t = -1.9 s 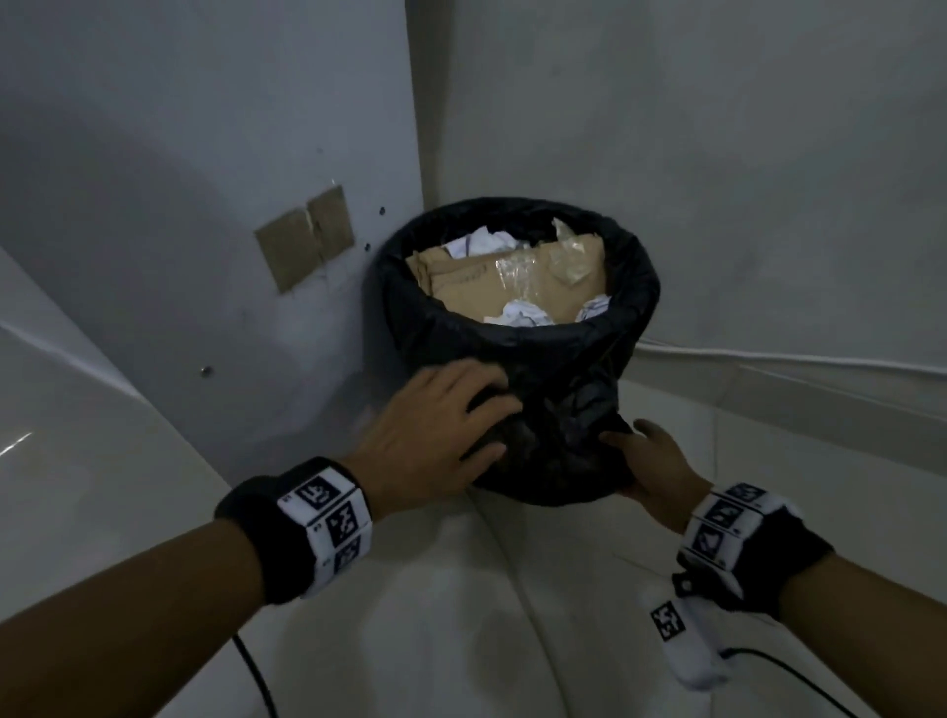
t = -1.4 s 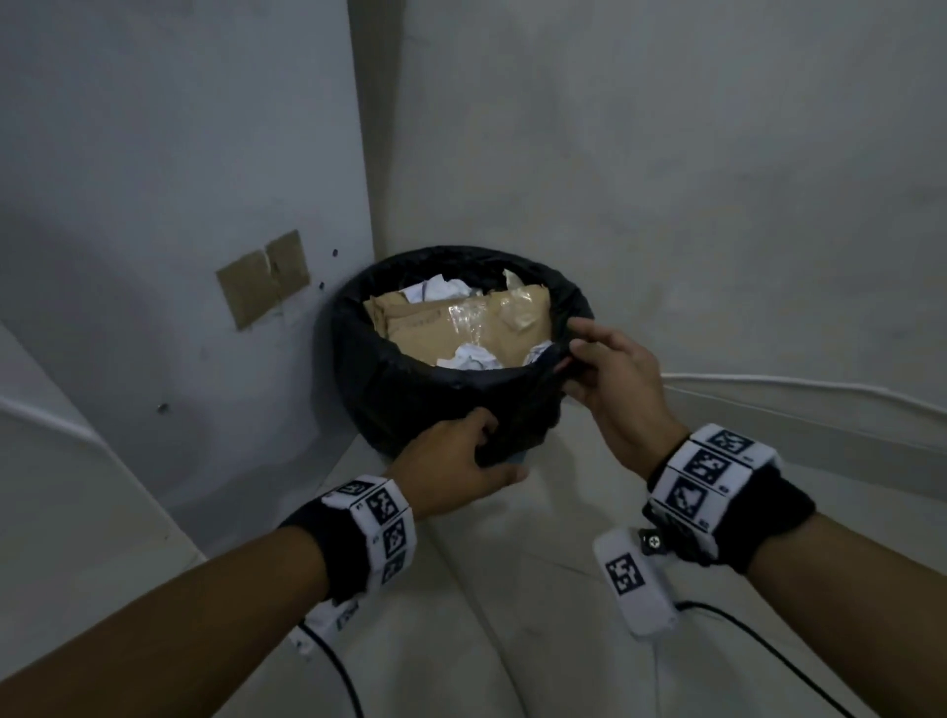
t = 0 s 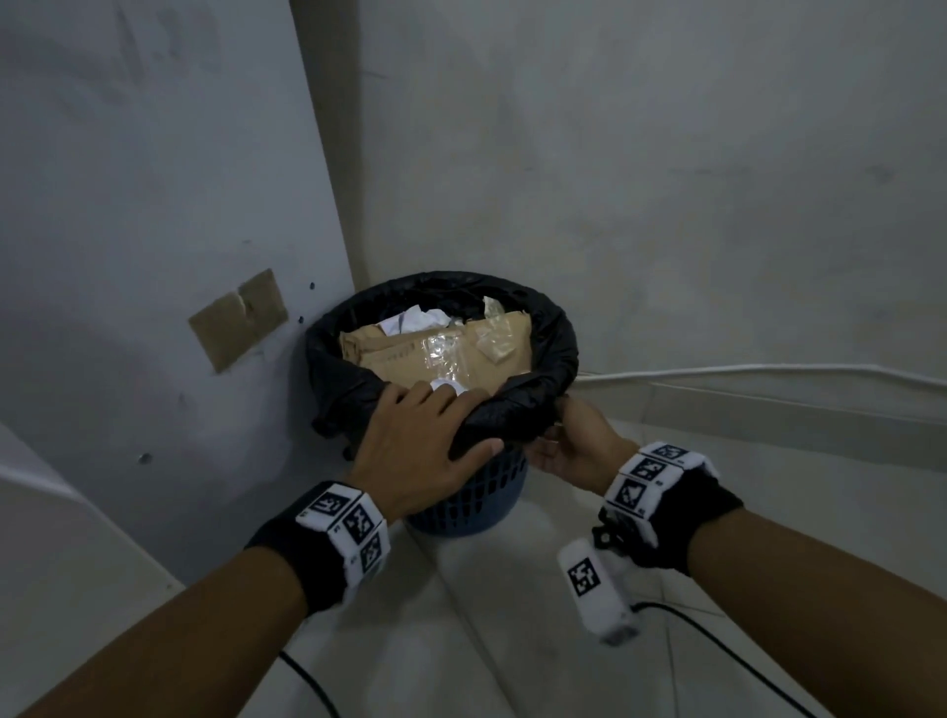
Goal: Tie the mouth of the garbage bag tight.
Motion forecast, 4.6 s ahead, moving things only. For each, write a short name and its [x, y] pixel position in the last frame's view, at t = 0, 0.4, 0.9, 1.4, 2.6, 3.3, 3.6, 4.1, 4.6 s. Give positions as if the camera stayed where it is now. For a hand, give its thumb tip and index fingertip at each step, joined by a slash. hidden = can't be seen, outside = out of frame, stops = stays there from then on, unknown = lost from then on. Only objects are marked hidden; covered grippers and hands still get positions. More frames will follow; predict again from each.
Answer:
blue plastic mesh wastebasket: [471, 489] [485, 476] [452, 484] [480, 495] [451, 490] [484, 497] [480, 495] [438, 495] [456, 499]
left hand: [499, 439]/[480, 401] [478, 431]/[479, 409] [427, 367]/[397, 367] [514, 392]/[481, 395] [444, 337]/[440, 330] [517, 419]/[492, 426] [518, 412]/[488, 409] [364, 347]/[365, 351] [498, 386]/[488, 364]
right hand: [542, 400]/[535, 411] [591, 310]/[588, 306] [504, 396]/[504, 402] [584, 366]/[569, 387] [498, 387]/[520, 412] [594, 360]/[590, 388] [627, 288]/[626, 332] [517, 381]/[509, 399] [575, 361]/[561, 407]

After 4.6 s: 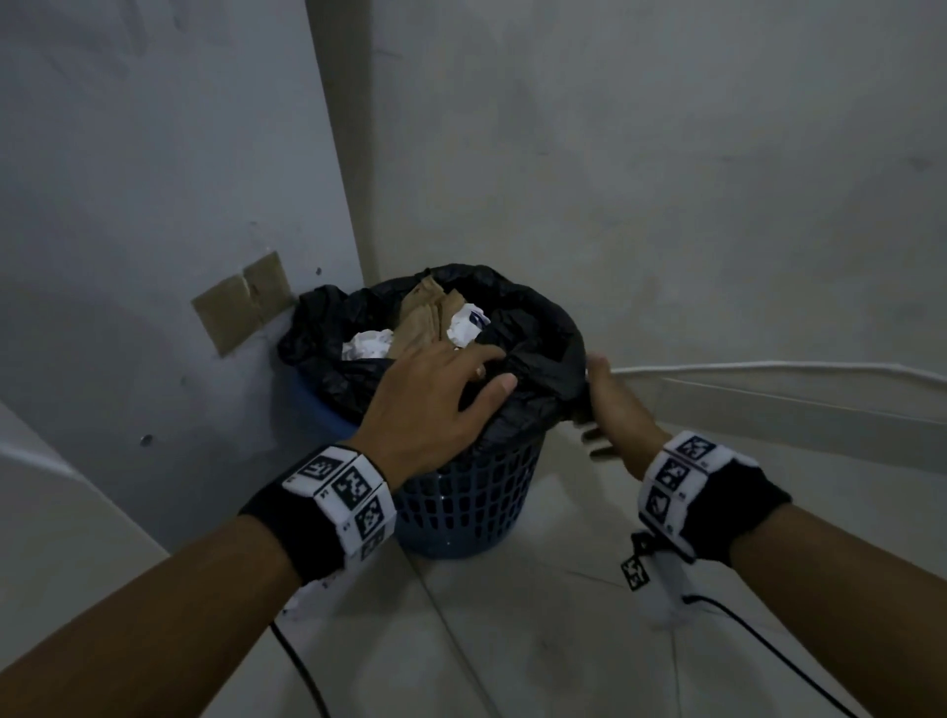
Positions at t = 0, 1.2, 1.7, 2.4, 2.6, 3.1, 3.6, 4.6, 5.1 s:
black garbage bag with red drawstring: [440, 352] [442, 367] [422, 369] [464, 350] [450, 345] [478, 346] [482, 345] [486, 388] [484, 378]
blue plastic mesh wastebasket: [462, 491] [437, 497] [476, 524] [456, 493] [449, 489] [462, 508] [461, 496] [462, 528] [462, 528]
left hand: [508, 376]/[498, 354] [393, 342]/[384, 349] [539, 373]/[520, 386] [442, 382]/[417, 406] [382, 359]/[367, 370] [443, 368]/[442, 353] [388, 359]/[333, 337] [425, 261]/[428, 269] [293, 202]/[313, 247]
right hand: [588, 354]/[572, 400] [520, 386]/[533, 337] [582, 348]/[583, 332] [623, 281]/[619, 307] [522, 346]/[531, 342] [459, 405]/[495, 415] [496, 396]/[538, 423] [399, 326]/[435, 207] [355, 308]/[366, 320]

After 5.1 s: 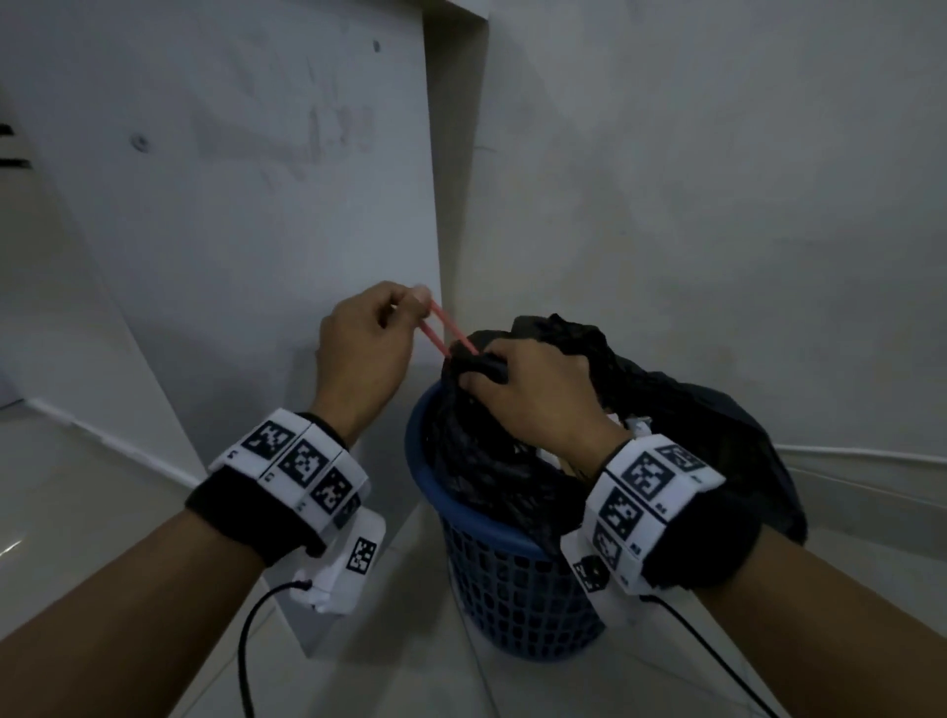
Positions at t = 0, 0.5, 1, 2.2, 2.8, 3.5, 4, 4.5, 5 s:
black garbage bag with red drawstring: [570, 441] [566, 449] [563, 446] [574, 442] [600, 438] [612, 443] [576, 446] [570, 438] [586, 417]
left hand: [421, 280]/[429, 316] [500, 342]/[518, 337] [502, 320]/[537, 344] [499, 326]/[497, 345] [506, 352]/[524, 368] [544, 317]/[586, 370] [579, 382]/[587, 384] [537, 326]/[551, 335] [593, 404]/[601, 432]
right hand: [458, 369]/[465, 380] [458, 383]/[454, 384] [477, 363]/[461, 368] [557, 344]/[568, 394] [539, 438]/[543, 453] [701, 376]/[699, 376] [574, 451]/[601, 431] [587, 400]/[595, 380] [728, 316]/[687, 313]

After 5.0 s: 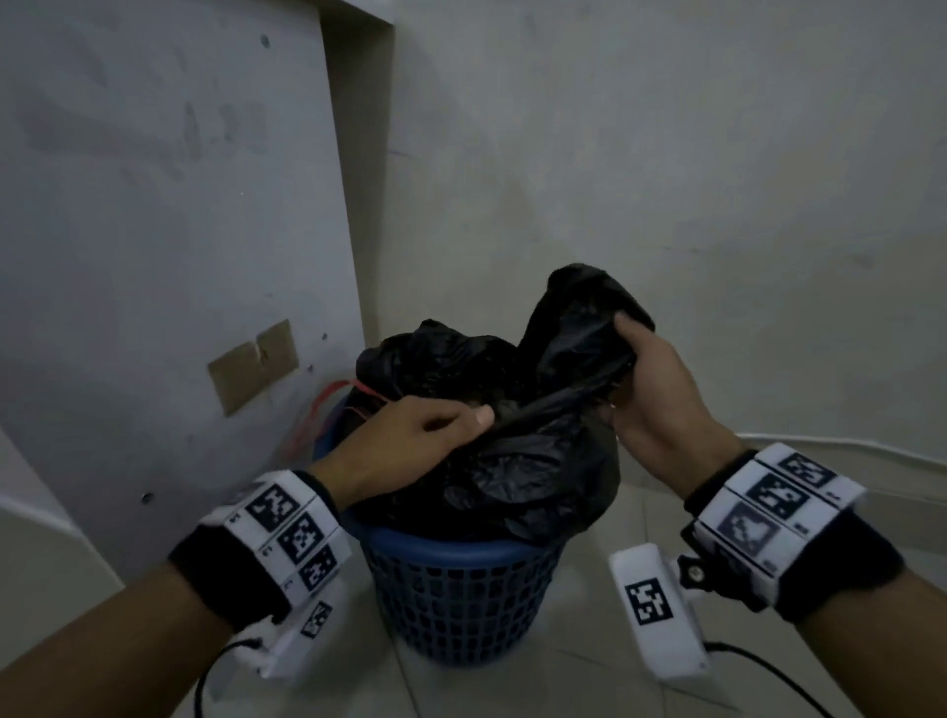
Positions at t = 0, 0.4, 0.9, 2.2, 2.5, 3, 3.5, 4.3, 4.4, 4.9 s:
black garbage bag with red drawstring: [488, 422] [483, 428] [464, 434] [475, 425] [482, 420] [480, 425] [476, 429] [476, 424] [475, 425] [487, 431]
left hand: [491, 408]/[504, 435] [456, 442]/[410, 468] [470, 361]/[470, 428] [403, 304]/[403, 297] [435, 286]/[462, 304] [407, 280]/[415, 316] [509, 322]/[519, 349] [495, 313]/[486, 361] [485, 303]/[493, 322] [531, 360]/[520, 363]
right hand: [614, 319]/[580, 316] [652, 363]/[634, 320] [544, 445]/[505, 456] [564, 360]/[523, 379] [569, 351]/[516, 367] [546, 386]/[560, 401] [511, 350]/[518, 361] [509, 355]/[517, 368] [512, 338]/[513, 363] [553, 319]/[563, 339]

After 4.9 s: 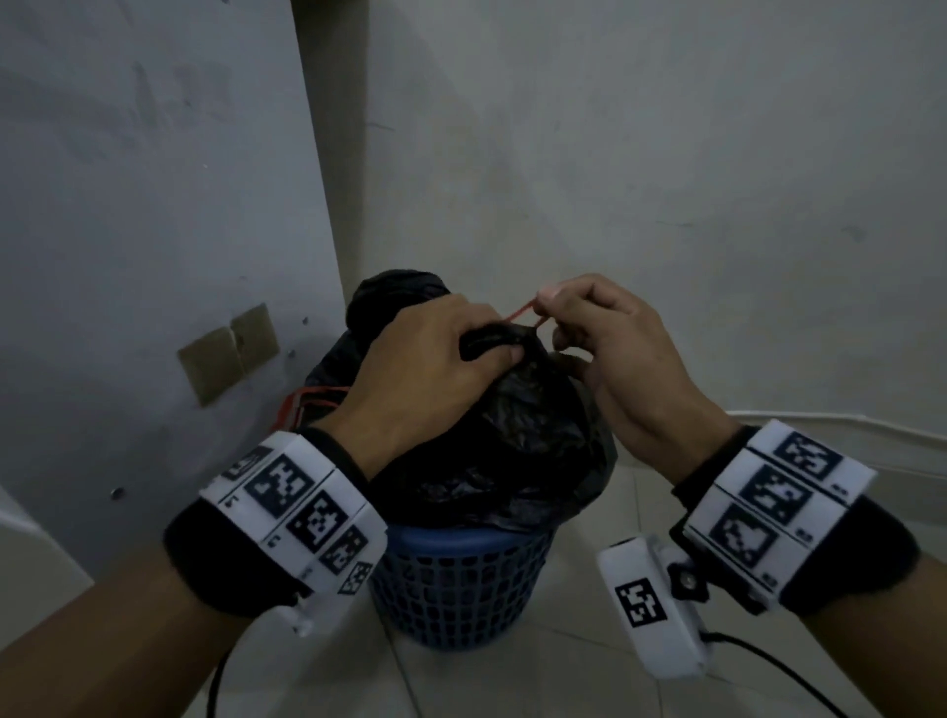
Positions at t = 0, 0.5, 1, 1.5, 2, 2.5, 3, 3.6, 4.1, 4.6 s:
black garbage bag with red drawstring: [476, 415] [478, 418] [477, 416] [472, 414] [472, 414] [460, 418] [447, 415] [456, 406] [475, 402] [476, 408]
left hand: [522, 339]/[511, 343] [550, 328]/[521, 326] [511, 354]/[492, 363] [458, 356]/[490, 354] [492, 347]/[482, 371] [387, 348]/[376, 405] [394, 353]/[388, 417] [374, 297]/[409, 319] [379, 270]/[408, 288] [466, 270]/[484, 292]
right hand: [544, 294]/[555, 316] [550, 266]/[547, 278] [597, 251]/[600, 260] [524, 340]/[520, 340] [579, 284]/[619, 313] [547, 342]/[579, 335] [484, 343]/[505, 410] [502, 305]/[483, 314] [532, 313]/[531, 332] [543, 283]/[521, 304]

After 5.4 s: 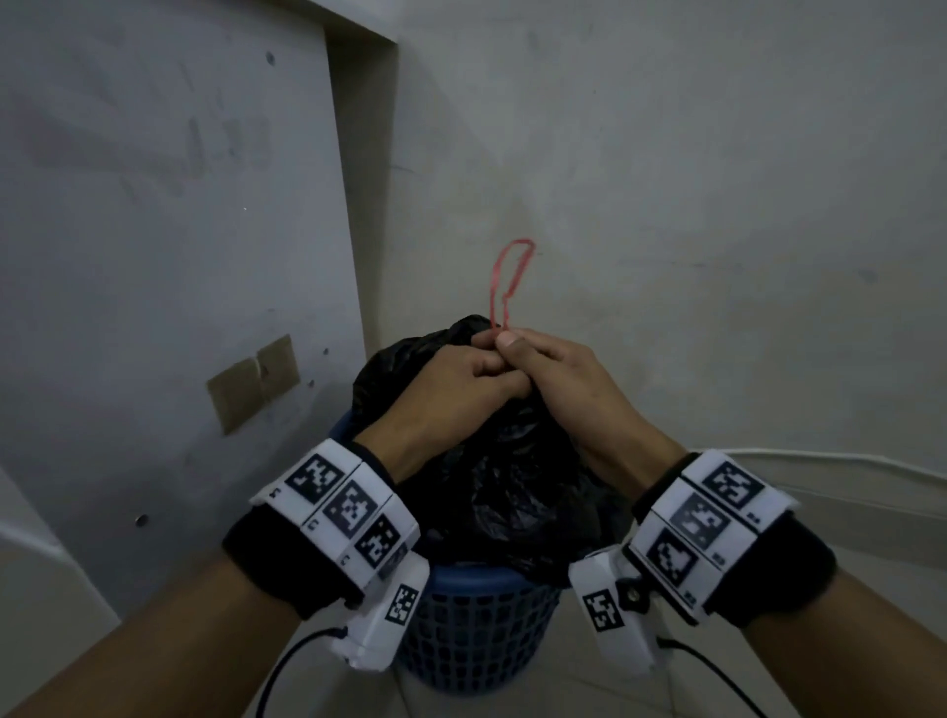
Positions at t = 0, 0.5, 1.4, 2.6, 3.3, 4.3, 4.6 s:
black garbage bag with red drawstring: [491, 456] [484, 455] [470, 452] [479, 453] [475, 448] [479, 452] [491, 459]
left hand: [529, 376]/[535, 390] [485, 331]/[505, 350] [453, 403]/[493, 368] [487, 427]/[474, 434] [386, 343]/[348, 375] [432, 319]/[470, 316] [521, 371]/[536, 389]
right hand: [502, 337]/[474, 344] [483, 359]/[483, 377] [495, 388]/[498, 416] [506, 422]/[511, 428] [572, 367]/[593, 400] [573, 320]/[563, 338] [520, 326]/[509, 334]

